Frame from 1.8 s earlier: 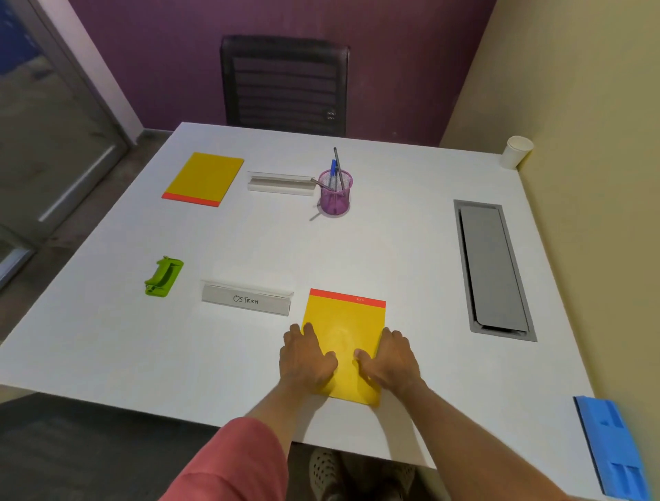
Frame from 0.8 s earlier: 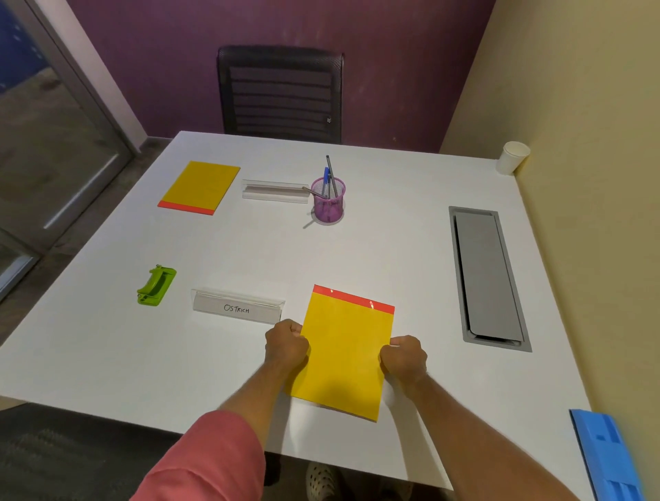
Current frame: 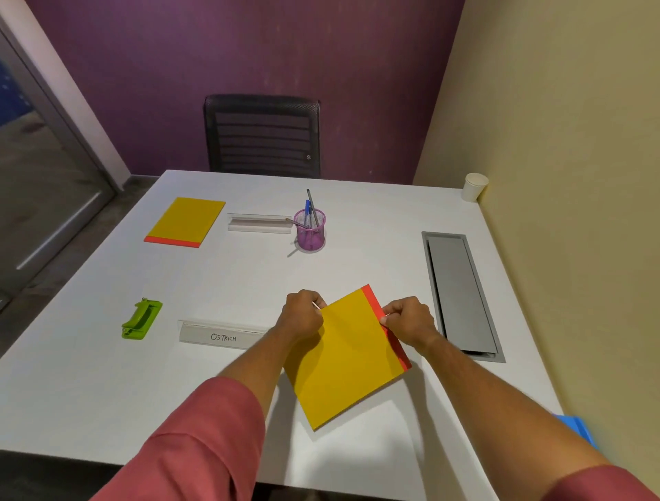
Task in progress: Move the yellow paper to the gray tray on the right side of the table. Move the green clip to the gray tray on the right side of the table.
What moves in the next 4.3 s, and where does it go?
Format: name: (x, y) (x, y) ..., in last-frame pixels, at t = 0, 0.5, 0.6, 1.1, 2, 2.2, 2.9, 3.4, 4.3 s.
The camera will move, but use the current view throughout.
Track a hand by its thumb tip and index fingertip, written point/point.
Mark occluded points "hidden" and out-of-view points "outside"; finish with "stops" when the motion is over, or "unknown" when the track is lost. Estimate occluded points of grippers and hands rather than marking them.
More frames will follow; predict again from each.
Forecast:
yellow paper pad with red strip: (345, 354) (348, 343) (352, 336) (416, 297) (473, 297) (476, 298) (478, 296) (478, 294) (481, 291)
left hand: (313, 313)/(322, 311) (338, 293)/(347, 291) (346, 291)/(351, 280) (387, 305)/(376, 256) (449, 304)/(429, 262) (450, 304)/(430, 263) (443, 305)/(425, 265) (442, 302)/(422, 261) (355, 292)/(318, 254)
right hand: (382, 316)/(379, 316) (398, 327)/(397, 325) (402, 328)/(401, 325) (456, 330)/(454, 325) (495, 321)/(495, 321) (500, 323)/(499, 323) (510, 313)/(502, 323) (512, 296)/(504, 307) (371, 288)/(387, 247)

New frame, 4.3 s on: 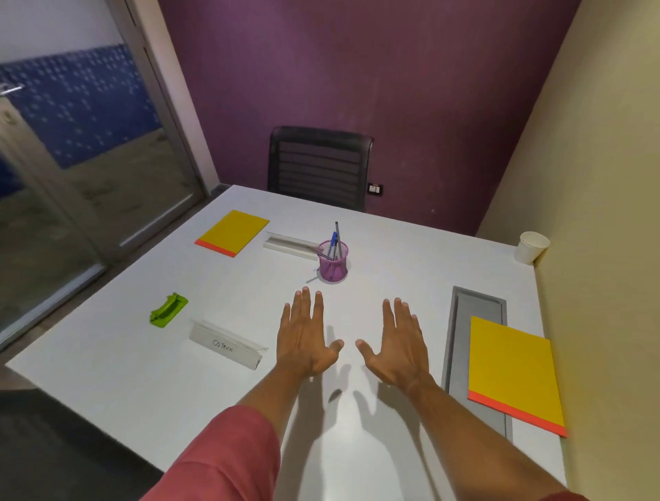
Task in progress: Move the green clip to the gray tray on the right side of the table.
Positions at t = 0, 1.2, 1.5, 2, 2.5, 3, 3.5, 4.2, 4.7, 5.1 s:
green hole punch clip: (168, 309) (168, 309) (168, 309) (166, 310) (163, 308) (178, 286) (242, 284) (351, 331) (433, 390) (466, 408)
left hand: (338, 335)/(311, 288) (172, 326)/(136, 310) (160, 320)/(134, 321) (154, 317)/(157, 323) (137, 315)/(146, 315) (152, 295)/(153, 288) (213, 287)/(212, 283) (327, 332)/(324, 326) (406, 393)/(404, 382) (442, 410)/(443, 397)
right hand: (353, 335)/(384, 296) (176, 309)/(203, 278) (162, 312)/(188, 288) (156, 309)/(168, 305) (165, 295)/(164, 294) (192, 277)/(187, 271) (253, 279)/(257, 275) (371, 339)/(370, 331) (461, 397)/(460, 388) (498, 418)/(496, 422)

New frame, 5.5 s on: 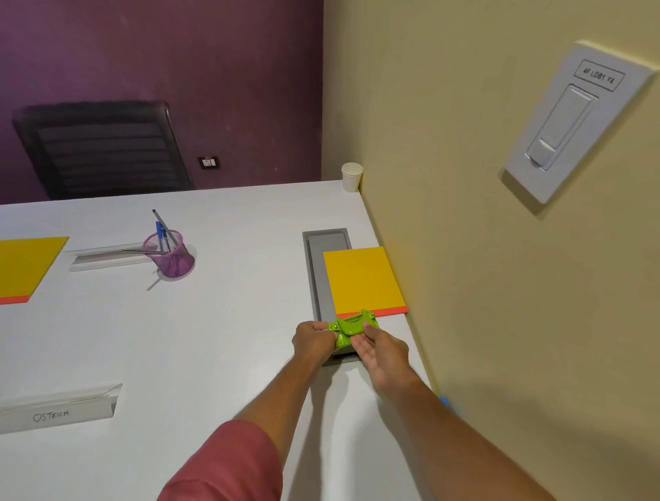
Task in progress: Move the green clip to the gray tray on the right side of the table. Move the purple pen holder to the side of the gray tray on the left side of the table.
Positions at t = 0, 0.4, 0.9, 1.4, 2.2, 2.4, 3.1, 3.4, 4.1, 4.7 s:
green hole punch clip: (355, 329) (375, 333) (390, 336) (392, 334) (395, 334) (395, 334) (395, 334) (395, 334) hidden hidden
left hand: (338, 339)/(334, 330) (359, 338)/(340, 315) (356, 341)/(335, 301) (352, 342)/(331, 303) (317, 340)/(282, 296) (288, 338)/(247, 296) (179, 358)/(115, 326) (114, 368)/(37, 337) outside unknown
right hand: (360, 328)/(361, 326) (376, 335)/(381, 334) (389, 336)/(398, 340) (393, 336)/(396, 338) (343, 320)/(350, 324) (308, 326)/(325, 306) (194, 345)/(212, 291) (119, 357)/(142, 295) outside unknown

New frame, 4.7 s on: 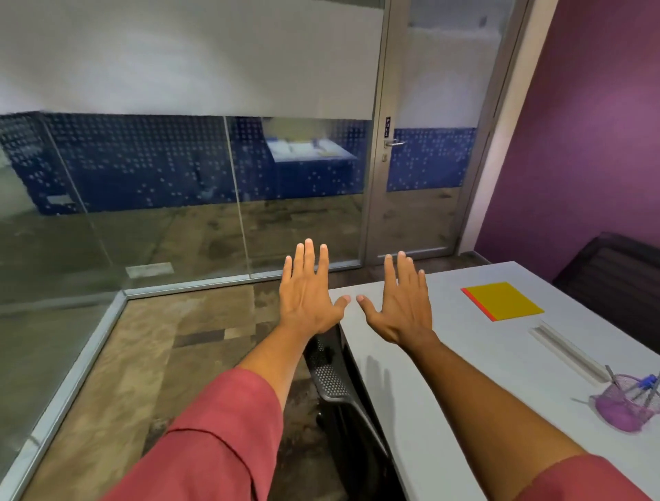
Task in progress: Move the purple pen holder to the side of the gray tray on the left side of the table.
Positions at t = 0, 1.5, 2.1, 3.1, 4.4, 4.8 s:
left hand: (345, 291)/(317, 241) (228, 193)/(212, 168) (276, 164)/(270, 145) (397, 164)/(399, 147) (577, 176)/(590, 160) (647, 188)/outside
right hand: (354, 293)/(384, 254) (237, 194)/(257, 174) (281, 166)/(300, 152) (401, 164)/(421, 155) (584, 177)/(615, 170) (653, 188)/outside

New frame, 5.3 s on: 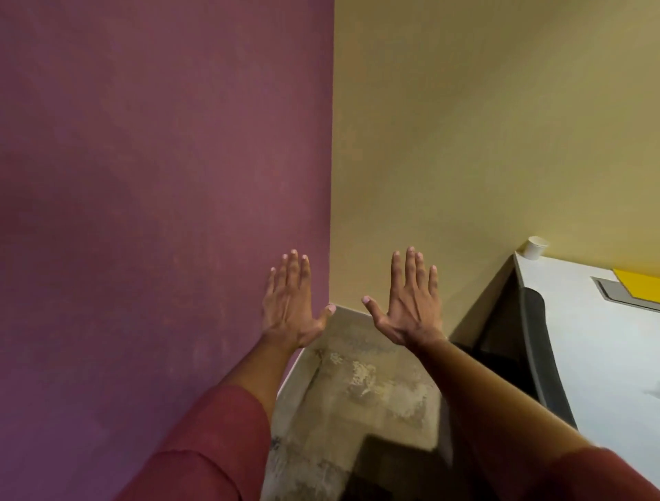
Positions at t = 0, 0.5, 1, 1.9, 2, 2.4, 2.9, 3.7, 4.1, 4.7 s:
purple mesh pen holder: hidden hidden outside outside outside outside outside outside outside (626, 285)
left hand: (332, 302)/(300, 253) (401, 232)/(384, 196) (464, 210)/(459, 180) (588, 258)/(605, 234) (605, 266)/(627, 243) outside outside outside outside (606, 272)/(612, 271)
right hand: (365, 294)/(402, 251) (420, 228)/(451, 204) (480, 217)/(517, 203) (604, 268)/outside (621, 276)/outside outside outside outside outside (635, 285)/(634, 280)

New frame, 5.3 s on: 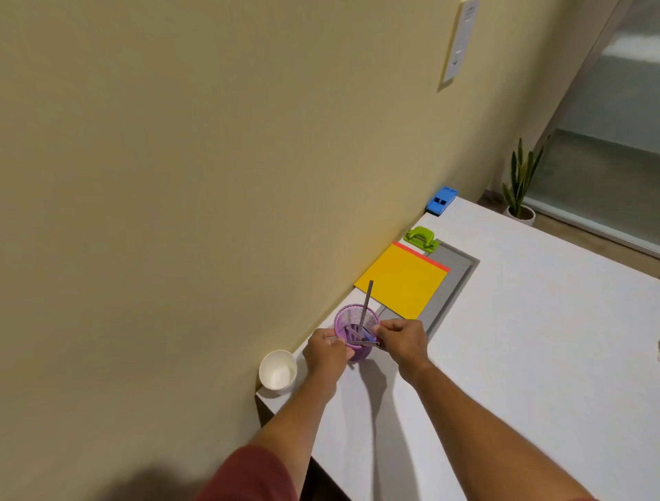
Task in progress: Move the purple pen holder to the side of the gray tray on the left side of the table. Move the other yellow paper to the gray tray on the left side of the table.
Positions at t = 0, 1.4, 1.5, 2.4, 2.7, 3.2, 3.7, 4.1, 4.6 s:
purple mesh pen holder: (357, 332) (333, 321) (335, 319) (336, 329) (336, 329) hidden hidden hidden hidden
left hand: (340, 347)/(338, 334) (328, 320)/(312, 315) (339, 323)/(319, 314) (550, 392)/(535, 326) (635, 431)/(633, 360) outside outside outside outside
right hand: (375, 329)/(372, 330) (376, 305)/(372, 320) (381, 313)/(389, 310) (584, 413)/(648, 390) outside outside outside outside outside

